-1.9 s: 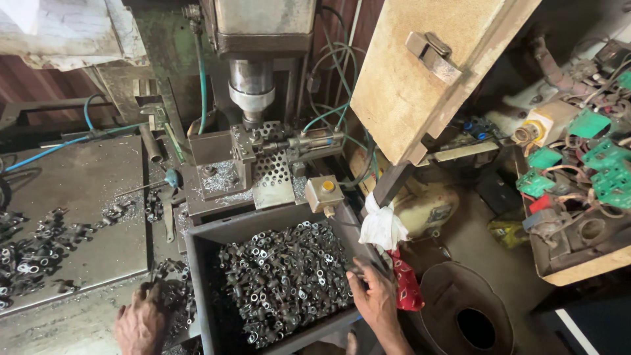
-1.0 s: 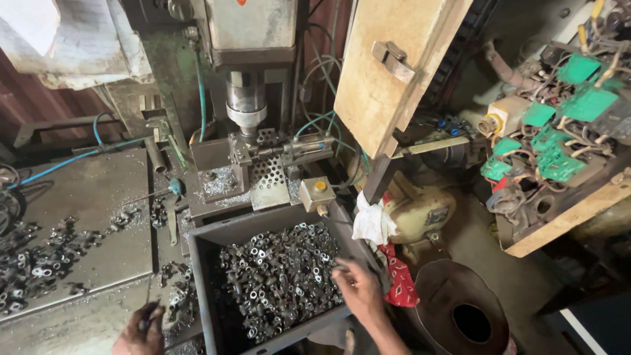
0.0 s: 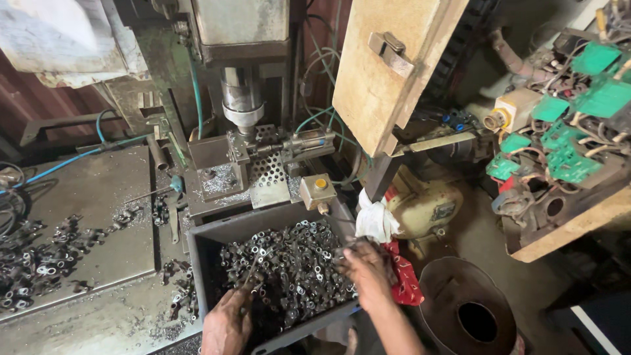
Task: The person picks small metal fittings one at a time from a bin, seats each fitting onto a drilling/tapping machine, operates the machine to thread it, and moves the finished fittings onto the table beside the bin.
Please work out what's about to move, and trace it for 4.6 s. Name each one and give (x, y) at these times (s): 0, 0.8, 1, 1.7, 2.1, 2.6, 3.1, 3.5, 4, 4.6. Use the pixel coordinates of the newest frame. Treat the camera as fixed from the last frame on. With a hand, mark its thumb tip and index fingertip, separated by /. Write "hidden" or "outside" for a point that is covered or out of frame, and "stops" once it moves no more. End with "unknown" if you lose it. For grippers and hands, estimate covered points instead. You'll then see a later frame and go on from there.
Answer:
thin screwdriver: (246, 282) (219, 227) (231, 172) (230, 213) (237, 276) (239, 270) (238, 272) (236, 268) (201, 268) (173, 287)
small metal fitting: (347, 250) (368, 245) (367, 247) (367, 248) (298, 209) (267, 156) (261, 155) stops
left hand: (247, 303)/(250, 283) (221, 229)/(225, 217) (227, 177)/(230, 170) (227, 218)/(228, 213) (235, 289)/(234, 280) (234, 298)/(236, 277) (235, 296)/(236, 276) (233, 292)/(235, 266) (203, 282)/(202, 271) (174, 307)/(176, 284)
right hand: (347, 253)/(348, 240) (365, 253)/(371, 240) (363, 254)/(366, 243) (360, 256)/(365, 243) (306, 210)/(307, 204) (273, 156)/(274, 155) (267, 154)/(266, 152) (289, 182)/(292, 166) (320, 206)/(327, 187) (346, 268)/(352, 252)

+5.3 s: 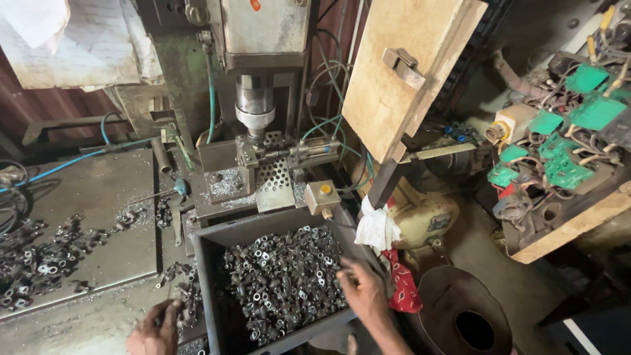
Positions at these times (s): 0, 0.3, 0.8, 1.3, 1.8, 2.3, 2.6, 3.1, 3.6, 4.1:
thin screwdriver: (166, 304) (230, 296) (241, 290) (244, 279) (237, 279) (230, 181) (257, 164) (226, 221) (260, 164) (220, 257)
small metal fitting: (266, 155) (266, 155) (266, 155) (266, 155) (266, 155) (266, 155) (266, 155) (266, 155) (268, 158) (266, 214)
small metal fitting: (177, 307) (252, 293) (322, 264) (374, 250) (375, 254) (367, 253) (365, 253) stops
left hand: (175, 302)/(172, 300) (243, 295)/(248, 293) (261, 293)/(261, 288) (246, 295)/(246, 286) (239, 284)/(234, 277) (234, 183)/(230, 180) (243, 168)/(239, 175) (231, 222)/(229, 216) (248, 170)/(245, 172) (229, 256)/(225, 251)
right hand: (339, 274)/(342, 257) (266, 316)/(265, 288) (323, 270)/(320, 263) (377, 253)/(378, 241) (377, 253)/(378, 248) (367, 261)/(367, 256) (365, 263)/(365, 257) (365, 261)/(364, 257) stops

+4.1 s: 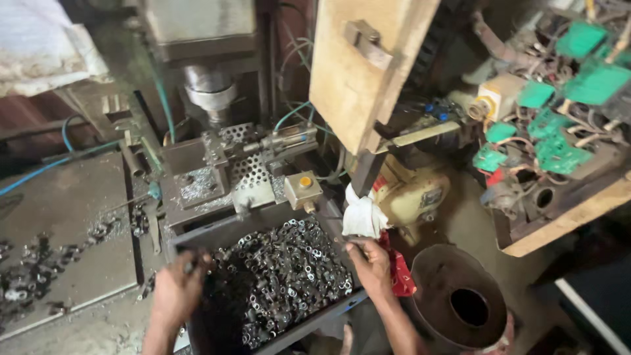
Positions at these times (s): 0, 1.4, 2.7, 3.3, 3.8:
thin screwdriver: (197, 259) (218, 273) (140, 274) (134, 302) (186, 284)
small metal fitting: (346, 242) (235, 145) stops
left hand: (207, 258)/(203, 252) (217, 294)/(216, 269) (147, 287)/(145, 271) (155, 293)/(154, 276) (192, 303)/(193, 291)
right hand: (348, 245)/(348, 241) (279, 185)/(283, 173) (296, 289)/(301, 266) (297, 287)/(301, 272) (284, 292)/(284, 273)

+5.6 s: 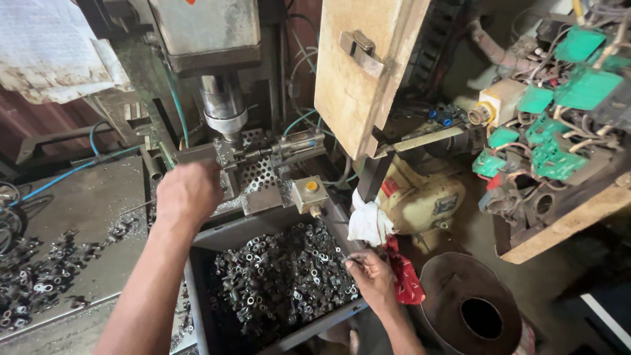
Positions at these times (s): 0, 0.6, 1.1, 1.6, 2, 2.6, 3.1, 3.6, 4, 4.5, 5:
thin screwdriver: (223, 169) (217, 214) (233, 280) (232, 279) (231, 275) (172, 295) (154, 300) (146, 314) (224, 284) (235, 270) (227, 269)
small metal fitting: (353, 258) (350, 258) (264, 187) (251, 162) (246, 155) stops
small metal fitting: hidden hidden hidden hidden hidden hidden (163, 309) (161, 316) (240, 300) (325, 260) (364, 245)
left hand: (213, 177)/(216, 173) (215, 218)/(217, 213) (231, 293)/(232, 277) (230, 299)/(231, 274) (229, 294)/(229, 271) (178, 301)/(178, 290) (160, 312)/(161, 303) (165, 314)/(159, 314) (241, 305)/(236, 294) (240, 294)/(240, 283) (228, 296)/(227, 281)
right hand: (348, 265)/(350, 258) (345, 263)/(346, 257) (273, 185)/(273, 180) (255, 159)/(257, 157) (276, 191)/(278, 172) (307, 206)/(315, 178) (331, 276)/(339, 252) (332, 277)/(337, 259) (283, 298)/(275, 279) (325, 267)/(323, 260) (364, 253)/(369, 237)

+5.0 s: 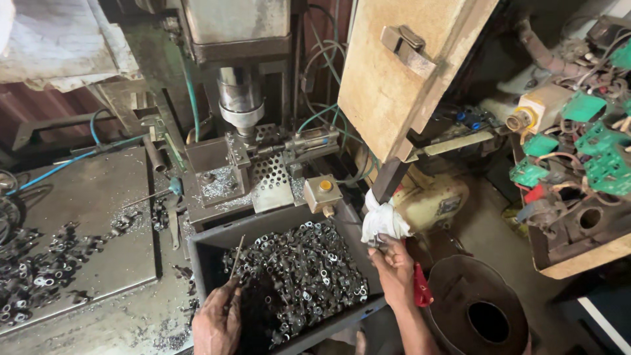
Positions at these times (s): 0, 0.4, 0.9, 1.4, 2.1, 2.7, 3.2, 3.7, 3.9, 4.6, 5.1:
thin screwdriver: (236, 266) (230, 283) (213, 265) (244, 162) (216, 239) (239, 276) (236, 278) (209, 266) (170, 292) (178, 296) (173, 299)
small metal fitting: (376, 246) (374, 244) (375, 248) (372, 249) (365, 241) (265, 167) (258, 151) stops
left hand: (236, 293)/(235, 279) (230, 291)/(225, 285) (213, 275)/(210, 266) (239, 167)/(235, 168) (224, 240)/(226, 234) (236, 293)/(237, 271) (236, 287)/(236, 270) (209, 279)/(208, 265) (178, 297)/(175, 286) (173, 319)/(179, 296) (173, 336)/(173, 305)
right hand: (373, 253)/(378, 237) (374, 250)/(377, 241) (370, 252)/(373, 243) (366, 257)/(368, 250) (367, 249)/(366, 243) (273, 164)/(274, 162) (270, 180)/(271, 163) (315, 197)/(321, 174) (330, 230)/(343, 201) (346, 272)/(352, 252) (347, 272)/(353, 253)

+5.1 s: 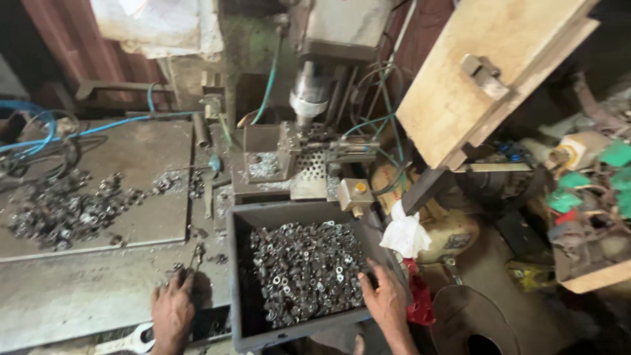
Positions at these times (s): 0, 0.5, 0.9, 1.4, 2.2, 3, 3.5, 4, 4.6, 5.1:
thin screwdriver: (191, 266) (187, 275) (182, 276) (178, 274) (260, 293) (279, 174) (285, 158) (261, 261) (261, 259) (260, 256)
small metal fitting: hidden hidden hidden (176, 268) (281, 292) (380, 259) (378, 261) (325, 194) (302, 154) (305, 146)
left hand: (184, 301)/(190, 272) (186, 299)/(194, 278) (179, 303)/(183, 289) (184, 284)/(183, 285) (275, 290)/(275, 284) (281, 177)/(282, 172) (281, 161)/(281, 162) (256, 270)/(259, 254) stops
right hand: (362, 275)/(370, 259) (361, 276)/(369, 261) (360, 276)/(367, 261) (359, 275)/(366, 262) (292, 298)/(288, 275) (373, 271)/(376, 262) (374, 271)/(376, 265) (332, 201)/(328, 196) (306, 152)/(308, 150) (351, 197)/(359, 183)

